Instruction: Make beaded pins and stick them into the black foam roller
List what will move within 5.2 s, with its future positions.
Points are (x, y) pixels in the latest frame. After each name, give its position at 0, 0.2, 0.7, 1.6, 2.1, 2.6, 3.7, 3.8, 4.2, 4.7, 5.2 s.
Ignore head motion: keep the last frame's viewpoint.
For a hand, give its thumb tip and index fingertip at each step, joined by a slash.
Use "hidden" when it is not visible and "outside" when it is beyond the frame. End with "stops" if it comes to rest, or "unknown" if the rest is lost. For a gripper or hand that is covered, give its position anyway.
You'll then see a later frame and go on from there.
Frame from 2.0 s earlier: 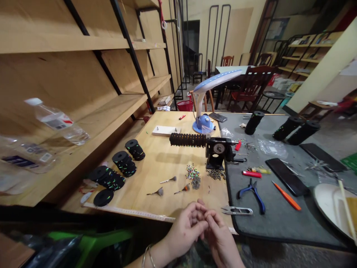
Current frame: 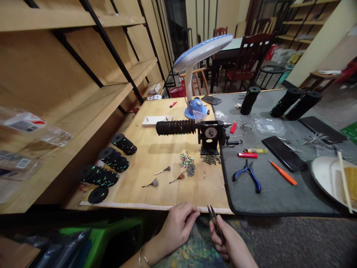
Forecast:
silver thread snips: (215, 221) (216, 219) (218, 218) (228, 234) (241, 227) (242, 187) stops
thin line with small beads: hidden hidden hidden hidden hidden (200, 215) hidden hidden hidden hidden (186, 207)
left hand: (197, 213)/(198, 218) (198, 215)/(199, 220) (201, 218)/(202, 225) (211, 229)/(211, 234) (212, 225)/(211, 232) (199, 214)/(196, 219) (164, 231)/(167, 221) (167, 231)/(170, 218) (163, 227)/(166, 210) (175, 233)/(178, 219) (179, 232)/(180, 218)
right hand: (216, 213)/(210, 230) (217, 211)/(210, 227) (220, 214)/(214, 229) (230, 230)/(224, 247) (240, 230)/(237, 234) (208, 212)/(194, 196) (178, 208)/(180, 215) (177, 207)/(179, 214) (177, 205)/(177, 211) (188, 203)/(191, 210) (193, 205)/(197, 209)

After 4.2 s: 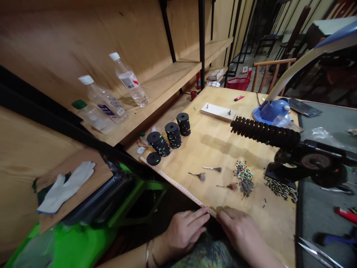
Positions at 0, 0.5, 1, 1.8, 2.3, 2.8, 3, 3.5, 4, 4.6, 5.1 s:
thin line with small beads: hidden hidden (228, 225) (234, 229) (243, 236) (247, 239) (250, 242) (251, 244) (252, 243) (259, 241) (241, 233)
left hand: (202, 230)/(211, 217) (212, 245)/(219, 234) (216, 248)/(220, 233) (213, 236)/(224, 226) (212, 235)/(224, 226) (217, 239)/(225, 226) (218, 239)/(223, 226) (218, 241)/(228, 227) (222, 239)/(224, 224) (254, 238)/(257, 245) (240, 234)/(236, 235)
right hand: (221, 217)/(220, 224) (235, 225)/(236, 234) (239, 229)/(243, 238) (244, 232)/(247, 241) (259, 244)/(260, 253) (263, 248)/(262, 253) (265, 247)/(263, 253) (266, 248)/(266, 254) (271, 243)/(272, 253) (262, 240)/(260, 246) (245, 232)/(243, 237)

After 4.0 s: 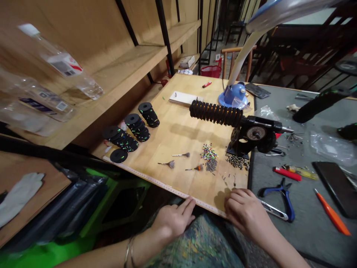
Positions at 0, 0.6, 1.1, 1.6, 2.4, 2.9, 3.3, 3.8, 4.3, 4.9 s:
thin line with small beads: (215, 209) (217, 206) (203, 203) (200, 196) (198, 189) (189, 190) (186, 191) (187, 193) (189, 192) (207, 182)
left hand: (191, 213)/(194, 200) (213, 205)/(215, 209) (202, 204)/(198, 206) (190, 199)/(187, 200) (185, 192)/(182, 194) (183, 192)/(181, 194) (182, 194)/(179, 195) (185, 196)/(182, 197) (187, 195)/(184, 197) (182, 186)/(180, 188)
right hand: (228, 204)/(229, 212) (219, 205)/(218, 209) (206, 202)/(205, 207) (213, 195)/(209, 200) (212, 186)/(208, 191) (197, 190)/(194, 197) (196, 188)/(194, 193) (194, 190)/(194, 193) (194, 190)/(195, 194) (215, 181)/(209, 184)

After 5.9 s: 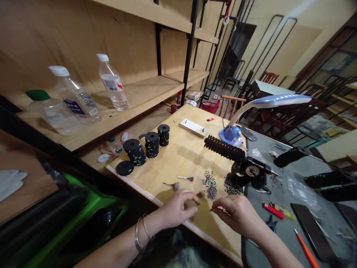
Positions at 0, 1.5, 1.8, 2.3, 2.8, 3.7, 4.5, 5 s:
thin line with small beads: (211, 211) (221, 206) (223, 208) (227, 210) (227, 210) (226, 209) (225, 207) (229, 206)
left hand: (197, 209)/(200, 206) (214, 223)/(214, 218) (228, 214)/(222, 216) (221, 217)/(214, 218) (222, 217)/(219, 214) (219, 211)/(218, 214) (221, 210)/(216, 214) (229, 207)/(226, 215)
right hand: (214, 206)/(213, 209) (226, 196)/(219, 199) (227, 200)/(221, 202) (228, 202)/(228, 210) (228, 201)/(230, 209) (228, 200)/(230, 208) stops

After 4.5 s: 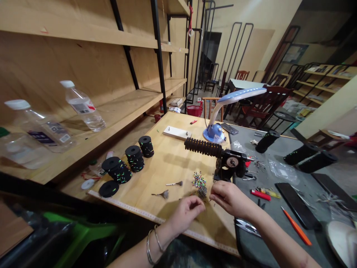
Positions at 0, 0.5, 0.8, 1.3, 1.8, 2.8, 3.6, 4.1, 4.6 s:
thin line with small beads: (210, 202) (213, 200) (213, 201) (214, 197) (214, 197) (214, 195) (217, 195) hidden hidden
left hand: (207, 206)/(204, 210) (213, 200)/(212, 209) (210, 204)/(208, 208) (212, 203)/(212, 200) (216, 199)/(214, 205) (213, 200)/(214, 202) (218, 198)/(216, 204) (215, 208)/(214, 215) (215, 209)/(215, 214)
right hand: (210, 194)/(215, 201) (209, 192)/(217, 201) (211, 190)/(217, 199) (213, 188)/(213, 194) (214, 190)/(213, 194) (215, 187)/(214, 192) (217, 187)/(216, 191) (232, 188)/(225, 182) (254, 181)/(247, 174)

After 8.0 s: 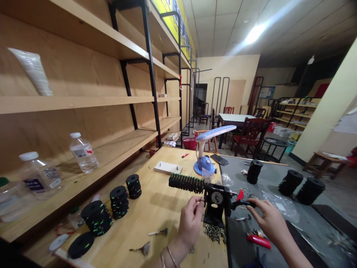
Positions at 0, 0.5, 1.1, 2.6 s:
thin line with small beads: (202, 199) (200, 187) (192, 177) (198, 197)
left hand: (203, 201)/(205, 203) (198, 185)/(200, 187) (193, 171)/(195, 178) (194, 204)/(196, 214)

